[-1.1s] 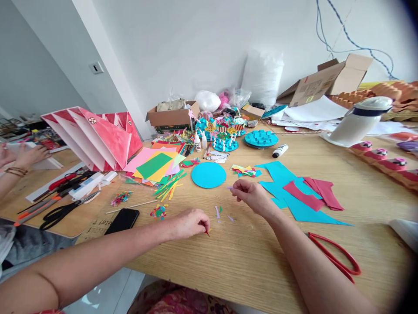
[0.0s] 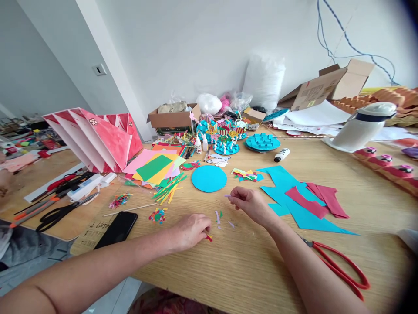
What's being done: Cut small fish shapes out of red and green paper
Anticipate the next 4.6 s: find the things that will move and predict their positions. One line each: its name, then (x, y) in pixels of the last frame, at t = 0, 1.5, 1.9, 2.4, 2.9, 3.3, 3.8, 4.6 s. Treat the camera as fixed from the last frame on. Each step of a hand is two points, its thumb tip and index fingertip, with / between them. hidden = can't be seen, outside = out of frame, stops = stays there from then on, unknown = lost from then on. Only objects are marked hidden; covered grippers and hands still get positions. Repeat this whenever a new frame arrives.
small purple paper piece: (227, 196) (222, 204) (224, 203) (227, 200) (229, 193) (234, 183) hidden hidden
small red paper piece: (209, 238) (218, 202) (221, 201) (225, 197) (227, 190) (233, 181) hidden hidden
left hand: (205, 235)/(208, 236) (219, 202)/(223, 204) (223, 203)/(225, 206) (227, 203)/(228, 203) (229, 194)/(232, 194) (232, 183)/(233, 183) (250, 170)/(247, 167) (211, 220)/(222, 222)
right hand: (229, 198)/(233, 203) (224, 206)/(230, 214) (228, 204)/(231, 211) (229, 202)/(233, 209) (230, 194)/(236, 201) (237, 189)/(239, 199) (234, 195)/(233, 202) (272, 180)/(271, 179)

